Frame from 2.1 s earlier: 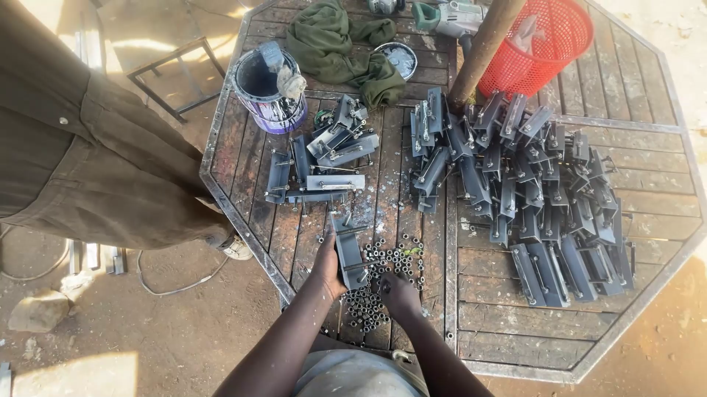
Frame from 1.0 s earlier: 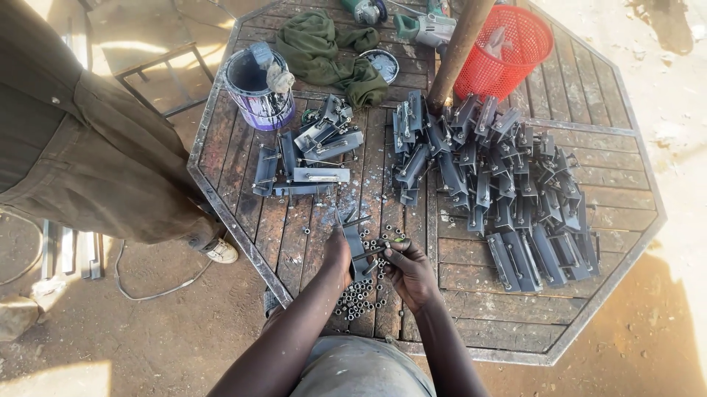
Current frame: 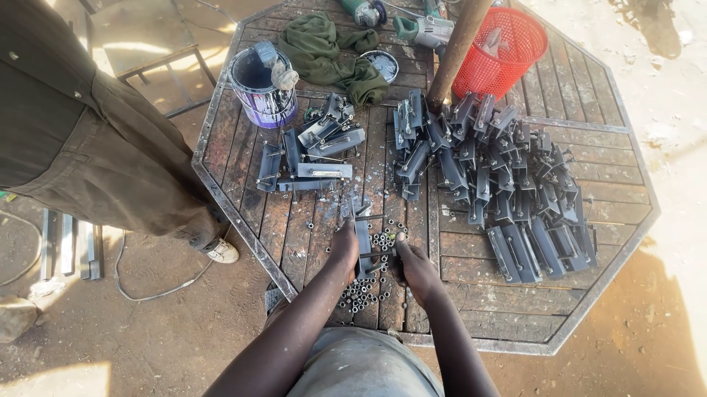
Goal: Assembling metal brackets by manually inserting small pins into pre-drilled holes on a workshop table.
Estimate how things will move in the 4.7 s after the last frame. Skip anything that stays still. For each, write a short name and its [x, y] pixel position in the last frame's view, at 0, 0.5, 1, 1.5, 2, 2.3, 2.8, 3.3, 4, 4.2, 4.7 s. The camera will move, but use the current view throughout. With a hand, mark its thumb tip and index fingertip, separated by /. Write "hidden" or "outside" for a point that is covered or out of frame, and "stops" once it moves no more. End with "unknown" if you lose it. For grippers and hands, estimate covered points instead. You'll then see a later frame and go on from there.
grey metal angle bracket with bolts: [362, 245] [361, 245] [364, 247] [368, 244] [378, 246] [380, 245] stops
left hand: [347, 221]/[358, 232] [342, 224]/[351, 231] [356, 219]/[356, 231] [356, 223]/[356, 233] [373, 222]/[375, 240] [377, 219]/[376, 239] [380, 222]/[378, 237] [375, 222]/[377, 235] [379, 218]/[377, 231] [382, 222]/[379, 232] [383, 224]/[380, 236]
right hand: [398, 236]/[391, 260] [389, 255]/[391, 246] [389, 259]/[385, 266] [417, 257]/[410, 258] [413, 238]/[409, 231] [407, 238]/[411, 228] [412, 238]/[415, 236] [413, 237]/[413, 230] [418, 230]/[411, 236] [426, 226]/[409, 242] [417, 232]/[411, 239]

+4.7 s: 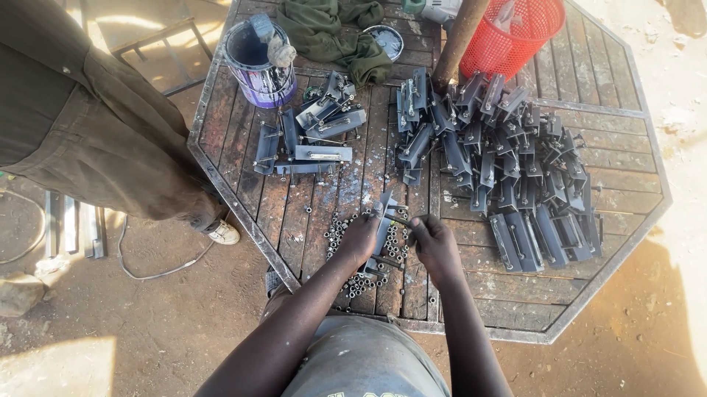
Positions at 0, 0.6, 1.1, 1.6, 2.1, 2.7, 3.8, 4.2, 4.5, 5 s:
grey metal angle bracket with bolts: [381, 234] [384, 233] [381, 234] [382, 239] [385, 241] [383, 248] [381, 265] [383, 259] stops
left hand: [380, 210]/[377, 221] [380, 208]/[380, 220] [380, 211]/[376, 224] [378, 217]/[378, 228] [385, 220]/[385, 234] [383, 234]/[382, 242] [381, 248]/[380, 256] [381, 241]/[382, 251] stops
right hand: [415, 219]/[409, 226] [412, 219]/[406, 232] [421, 241]/[421, 233] [429, 225]/[425, 218] [423, 218]/[422, 213] [411, 229]/[410, 231] [409, 257]/[412, 243] stops

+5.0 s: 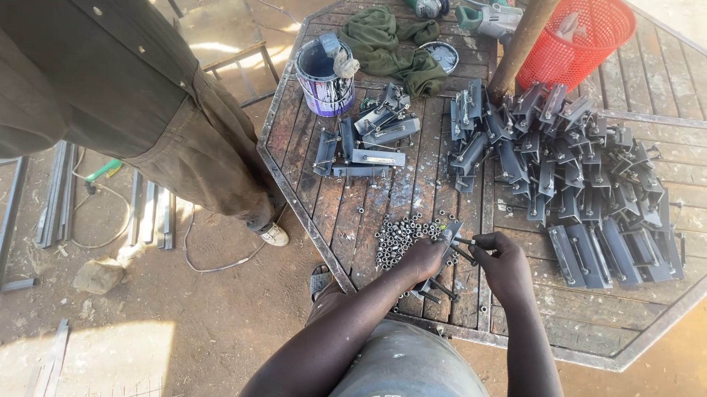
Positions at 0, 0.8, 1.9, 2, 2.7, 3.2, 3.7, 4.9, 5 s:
grey metal angle bracket with bolts: [439, 255] [441, 252] [442, 236] [443, 233] [447, 235] [453, 238] [450, 238] [399, 215] [398, 214]
left hand: [441, 239]/[439, 252] [446, 236]/[445, 250] [443, 221]/[445, 236] [448, 220]/[450, 238] [457, 223]/[455, 238] [453, 225]/[453, 233] [454, 226]/[451, 239] [407, 191]/[411, 211] [404, 193]/[408, 213]
right hand: [472, 250]/[476, 240] [474, 234]/[475, 239] [471, 223]/[477, 222] [475, 216]/[477, 226] [474, 213]/[479, 227] [493, 216]/[487, 233] [479, 224]/[483, 232] [418, 250]/[429, 237] [427, 252]/[436, 241]

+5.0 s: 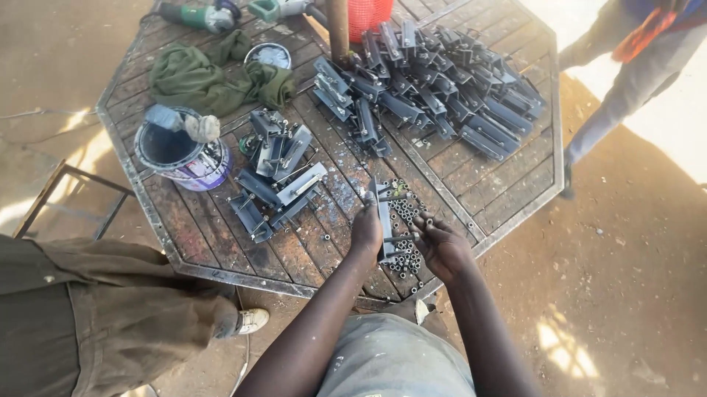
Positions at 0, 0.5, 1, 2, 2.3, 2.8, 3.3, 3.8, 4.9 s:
grey metal angle bracket with bolts: [383, 221] [396, 204] [395, 202] [396, 193] [396, 194] [395, 195] [338, 208] hidden hidden
left hand: [378, 201]/[385, 212] [390, 182]/[396, 192] [393, 186]/[399, 193] [392, 178]/[393, 186] [393, 175]/[394, 183] [386, 176]/[388, 182] [319, 187]/[331, 190] [227, 10]/outside outside
right hand: [426, 229]/[424, 215] [440, 213]/[441, 207] [450, 221]/[454, 218] [439, 200]/[444, 217] [443, 212]/[443, 204] [437, 212]/[436, 206] [421, 217]/[423, 226] [416, 208]/[415, 215] [419, 210]/[420, 215]

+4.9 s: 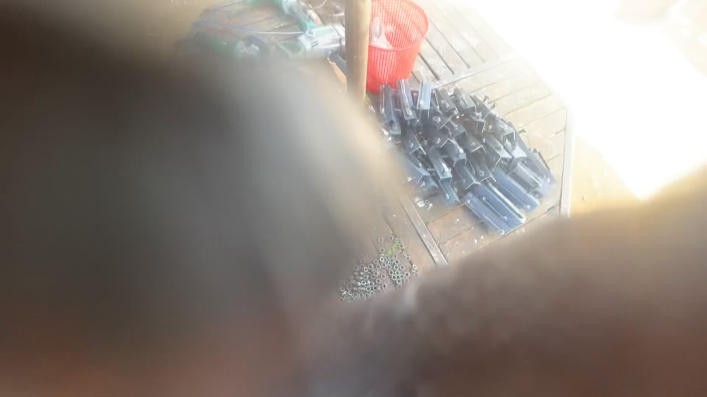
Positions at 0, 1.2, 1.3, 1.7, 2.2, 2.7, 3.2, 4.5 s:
grey metal angle bracket with bolts: [369, 175] [369, 175] [369, 175] [369, 175] [369, 164] [363, 178] [347, 203] [350, 270]
left hand: [115, 163]/[311, 58] [352, 292]/[334, 291] [350, 293]/[328, 284] [352, 261]/[340, 260] [392, 172]/[367, 160] [371, 167]/[365, 177] [327, 176]/[357, 188] [345, 256]/[362, 266]
right hand: [401, 284]/[402, 289] [411, 283]/[414, 260] [410, 283]/[413, 263] [406, 269]/[402, 249] [413, 269]/[413, 262] [408, 270]/[405, 255] [408, 262]/[411, 260] [388, 289]/[395, 286]

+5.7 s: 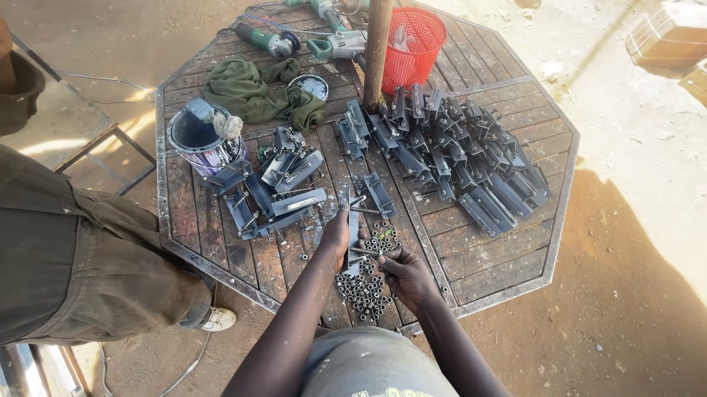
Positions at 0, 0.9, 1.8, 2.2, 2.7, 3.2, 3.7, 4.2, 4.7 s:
left hand: [346, 205]/[363, 224] [349, 204]/[366, 229] [345, 211]/[363, 231] [339, 209]/[360, 229] [331, 216]/[348, 231] [332, 215]/[349, 230] [334, 216]/[348, 231] [335, 215]/[352, 230] [339, 208]/[353, 227]
right hand: [379, 261]/[384, 259] [386, 248]/[373, 261] [382, 252]/[374, 274] [367, 263]/[364, 281] [390, 261]/[383, 261] [372, 268]/[364, 263] [369, 263]/[374, 254] [360, 270]/[367, 264] [366, 262]/[362, 254]

